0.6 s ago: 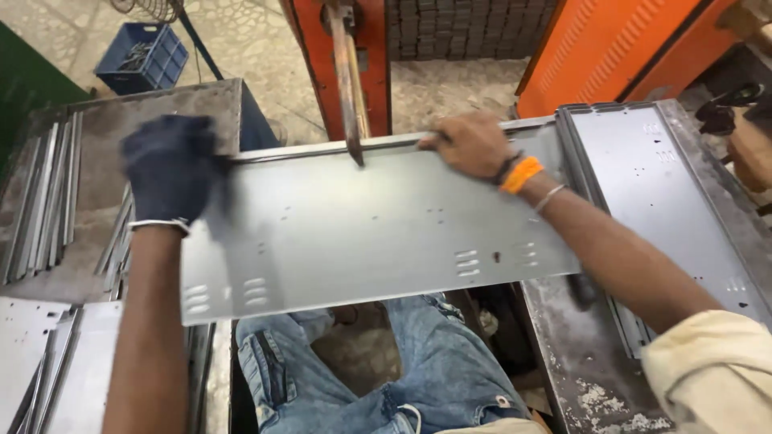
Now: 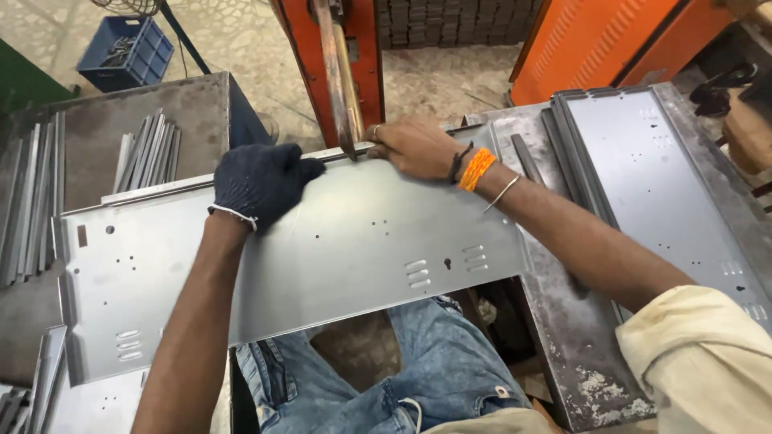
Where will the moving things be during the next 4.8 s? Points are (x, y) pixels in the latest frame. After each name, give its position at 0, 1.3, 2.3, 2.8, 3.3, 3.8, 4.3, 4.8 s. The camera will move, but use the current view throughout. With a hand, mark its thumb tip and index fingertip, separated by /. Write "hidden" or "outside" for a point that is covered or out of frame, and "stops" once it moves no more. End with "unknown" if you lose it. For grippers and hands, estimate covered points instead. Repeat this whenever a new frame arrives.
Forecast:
grey sheet metal panel with vents: (296, 251) (214, 295) (285, 355) (290, 366) (180, 423) outside (100, 368) hidden
long thin metal strip: (304, 158) (220, 199) (291, 274) (305, 288) (404, 229) (282, 286) (462, 241) (617, 238)
left hand: (322, 165)/(296, 172) (248, 209)/(215, 218) (319, 279)/(281, 287) (313, 308)/(293, 293) (168, 353)/(163, 358) (120, 380)/(110, 361) (426, 239)/(435, 239) (515, 221)/(519, 224)
right hand: (370, 149)/(382, 146) (405, 158)/(402, 155) (390, 255)/(379, 225) (361, 273)/(359, 251) (457, 231)/(464, 220) (350, 284)/(360, 275) (455, 249)/(470, 239) (597, 212)/(617, 214)

